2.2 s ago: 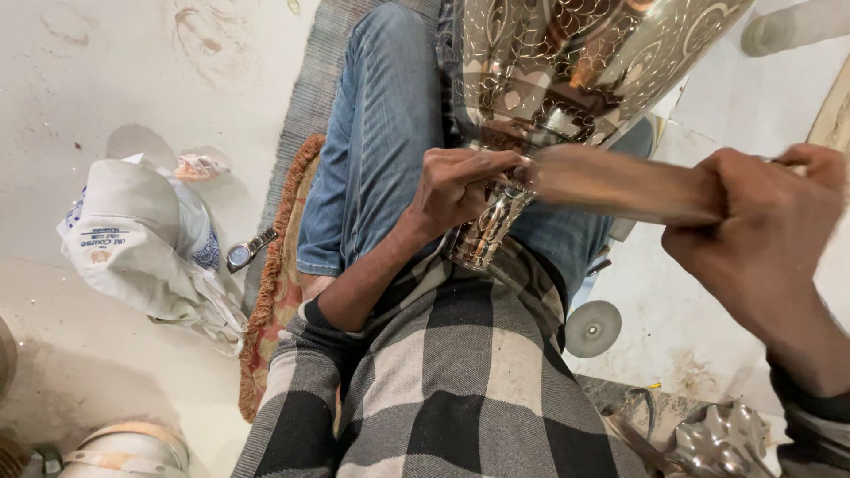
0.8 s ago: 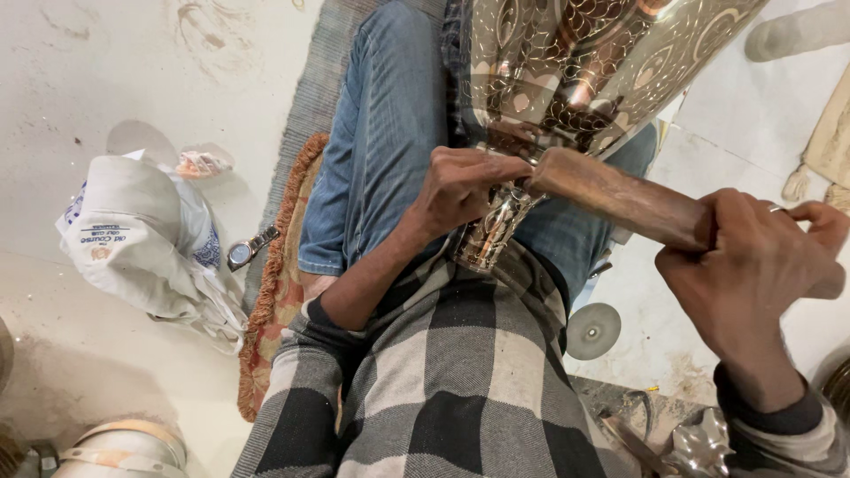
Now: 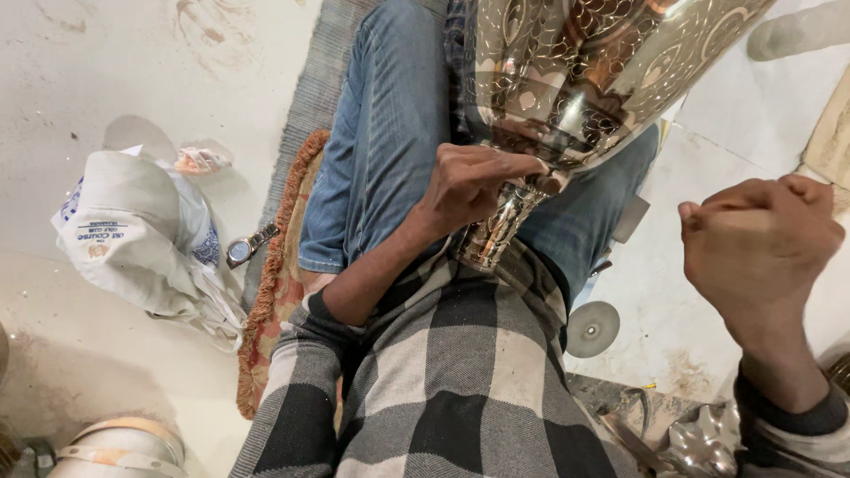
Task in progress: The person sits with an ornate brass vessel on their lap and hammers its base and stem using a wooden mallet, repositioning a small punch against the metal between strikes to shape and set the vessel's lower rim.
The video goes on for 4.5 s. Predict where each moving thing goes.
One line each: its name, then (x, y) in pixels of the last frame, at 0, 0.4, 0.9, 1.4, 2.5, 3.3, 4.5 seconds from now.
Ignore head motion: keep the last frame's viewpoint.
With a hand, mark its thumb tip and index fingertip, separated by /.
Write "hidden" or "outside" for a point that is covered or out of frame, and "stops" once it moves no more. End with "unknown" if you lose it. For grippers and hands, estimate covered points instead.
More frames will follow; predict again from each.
wooden stick mallet: (757, 197) (655, 171) (624, 165) (641, 177) (682, 201) (656, 217) (707, 135)
small metal punch: (542, 182) (498, 141) (510, 168) hidden (519, 171) (511, 177) (504, 150)
left hand: (499, 163)/(544, 157) (510, 158)/(514, 126) (508, 149)/(525, 144) (501, 147)/(525, 141) (500, 142)/(540, 145) (492, 151)/(531, 155) (502, 138)/(520, 129)
right hand: (695, 229)/(714, 233) (635, 218)/(670, 211) (630, 204)/(658, 169) (689, 219)/(700, 191) (678, 234)/(697, 209) (690, 238)/(708, 235) (636, 205)/(654, 196)

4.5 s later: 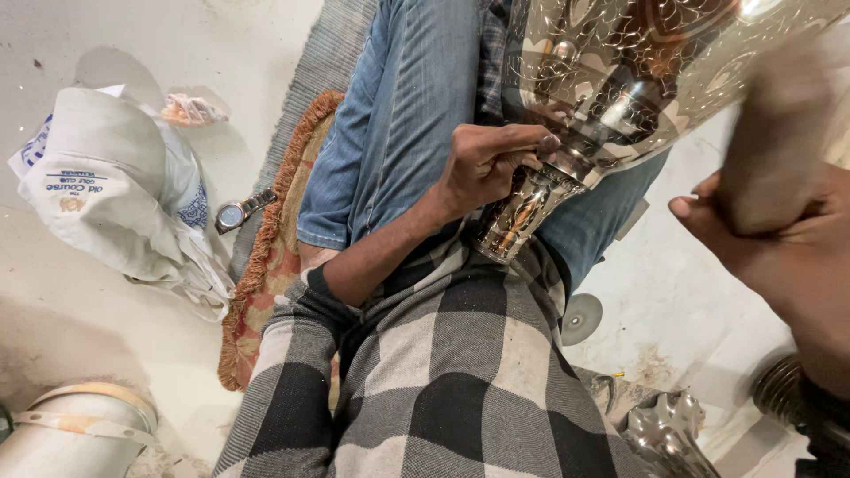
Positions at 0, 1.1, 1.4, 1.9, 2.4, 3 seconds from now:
wooden stick mallet: (773, 153) (707, 179) (693, 185) (699, 187) (684, 188) (699, 191)
small metal punch: (547, 145) (538, 155) (531, 159) (531, 159) (527, 161) (535, 159)
left hand: (546, 131)/(568, 124) (523, 133)/(568, 127) (521, 136)/(566, 128) (525, 126)/(569, 127) (513, 139)/(557, 136) (509, 140)/(555, 132)
right hand: (683, 217)/(703, 208) (725, 228)/(740, 210) (735, 221)/(751, 203) (728, 235)/(740, 207) (714, 231)/(736, 202) (711, 231)/(729, 195)

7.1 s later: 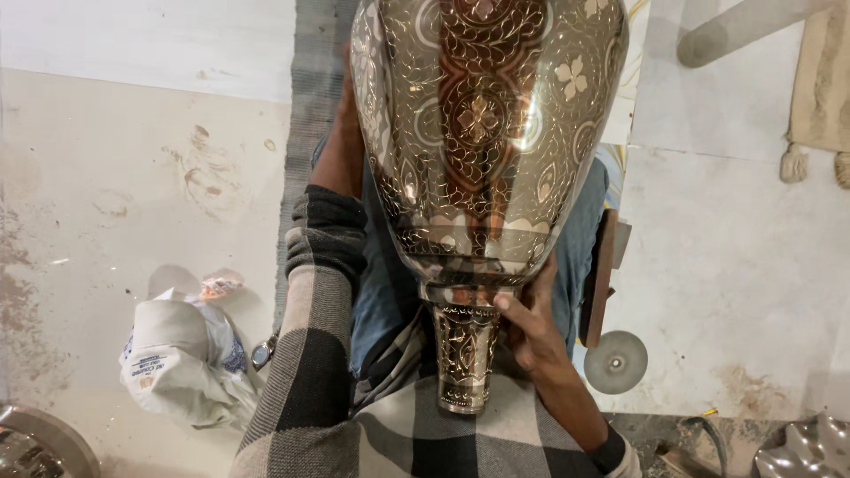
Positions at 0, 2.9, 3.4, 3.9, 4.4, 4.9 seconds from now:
engraved brass vessel: (481, 153) (480, 239) (479, 238) (481, 246) stops
wooden stick mallet: (599, 279) (599, 279) (599, 279) (599, 279) (605, 277) (617, 313)
small metal punch: hidden hidden (334, 216) (417, 393) (484, 392) (500, 376)
right hand: (484, 276)/(535, 197) (545, 244)/(494, 233) (523, 277)/(467, 252) (500, 434)/(480, 396) (575, 301)/(605, 287) (590, 354)/(605, 327)

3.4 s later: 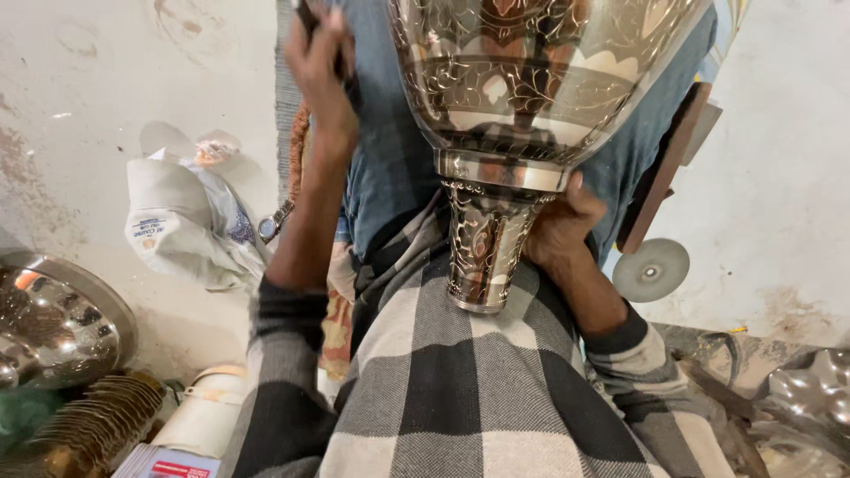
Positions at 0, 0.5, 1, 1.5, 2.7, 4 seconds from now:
wooden stick mallet: (663, 169) (663, 169) (673, 166) (680, 210) (690, 259) (658, 246)
small metal punch: (308, 19) (421, 278) (500, 284) (523, 269) (529, 274) (506, 272)
left hand: outside (433, 285)/(425, 264) (498, 303)/(500, 260) (500, 290)/(520, 246) (478, 292)/(523, 256) (469, 284)/(501, 255)
right hand: (580, 136)/(501, 103) (510, 330)/(493, 288) (628, 192)/(672, 177) (635, 255)/(664, 224) (687, 305)/(695, 234) (706, 294)/(662, 222)

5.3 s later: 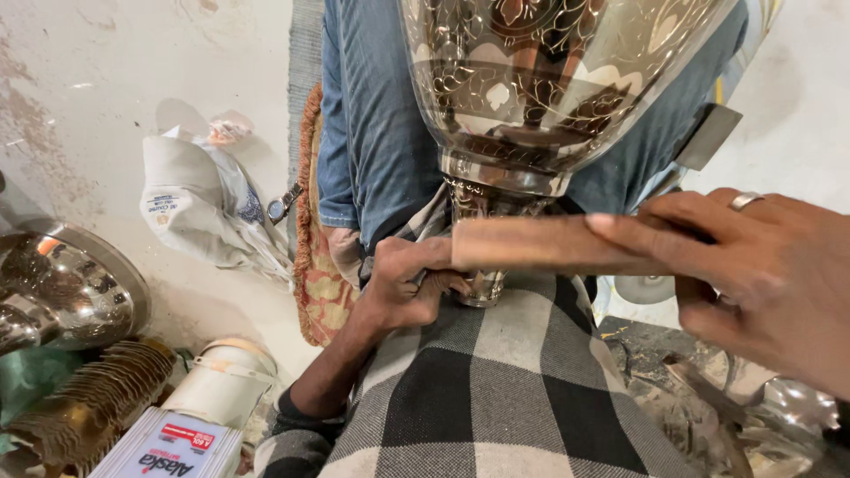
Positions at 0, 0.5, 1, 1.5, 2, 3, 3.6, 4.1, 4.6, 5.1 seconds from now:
wooden stick mallet: (591, 247) (594, 216) (587, 254) (776, 235) (700, 226) (682, 235) (621, 254) (657, 238) (624, 233) (620, 238)
small metal punch: hidden (454, 248) (514, 257) (517, 262) (514, 265) (520, 263) (527, 266) (537, 260) (514, 266) (497, 271)
left hand: (444, 271)/(468, 255) (460, 265)/(466, 245) (490, 272)/(508, 243) (480, 284)/(512, 249) (477, 279)/(509, 249) (473, 281)/(511, 251) (476, 281)/(517, 249) (485, 276)/(528, 245) (476, 274)/(509, 248) (488, 270)/(499, 246)
right hand: (688, 279)/(620, 219) (665, 269)/(617, 194) (573, 268)/(588, 244) (674, 257)/(690, 249) (652, 258)/(664, 246) (634, 272)/(637, 255) (644, 281)/(646, 223) (638, 269)/(635, 247) (615, 255)/(623, 236) (649, 261)/(638, 232)

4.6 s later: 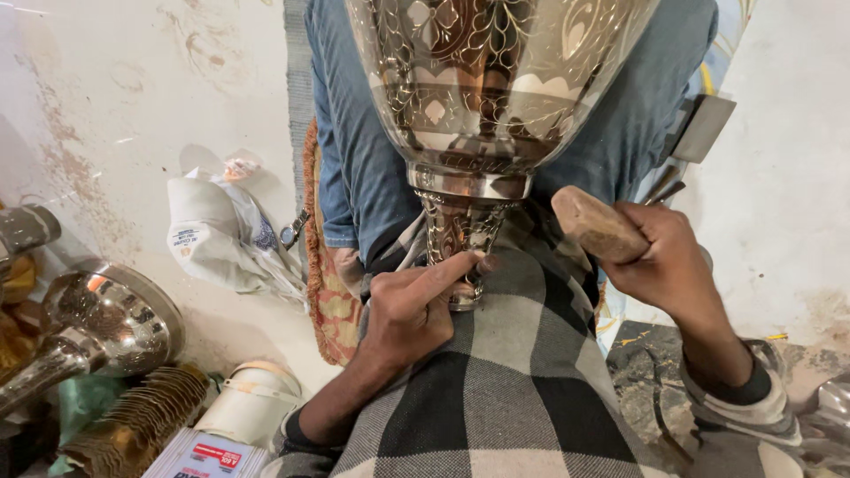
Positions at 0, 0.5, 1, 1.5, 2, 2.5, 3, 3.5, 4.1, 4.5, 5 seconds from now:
wooden stick mallet: (604, 228) (601, 234) (635, 212) (620, 231) (684, 207) (622, 238) (668, 208) (611, 212) (586, 221) (614, 219) (607, 203)
small metal punch: (483, 267) (468, 272) (478, 264) (482, 263) (484, 264) (486, 268) (496, 263) (476, 261) (454, 274) (460, 267) (466, 261)
left hand: (450, 277)/(474, 249) (461, 273)/(466, 248) (454, 271)/(465, 248) (451, 276)/(469, 247) (449, 274)/(469, 249) (449, 276)/(474, 249) (457, 272)/(481, 247) (453, 271)/(470, 244) (439, 264)/(453, 244) stops
right hand: (598, 251)/(604, 232) (633, 254)/(617, 226) (607, 266)/(603, 247) (651, 261)/(639, 220) (612, 262)/(624, 234) (652, 266)/(641, 220) (614, 242)/(656, 252) (637, 245)/(636, 207) (640, 239)/(620, 219) (659, 247)/(656, 223) (602, 251)/(591, 207)

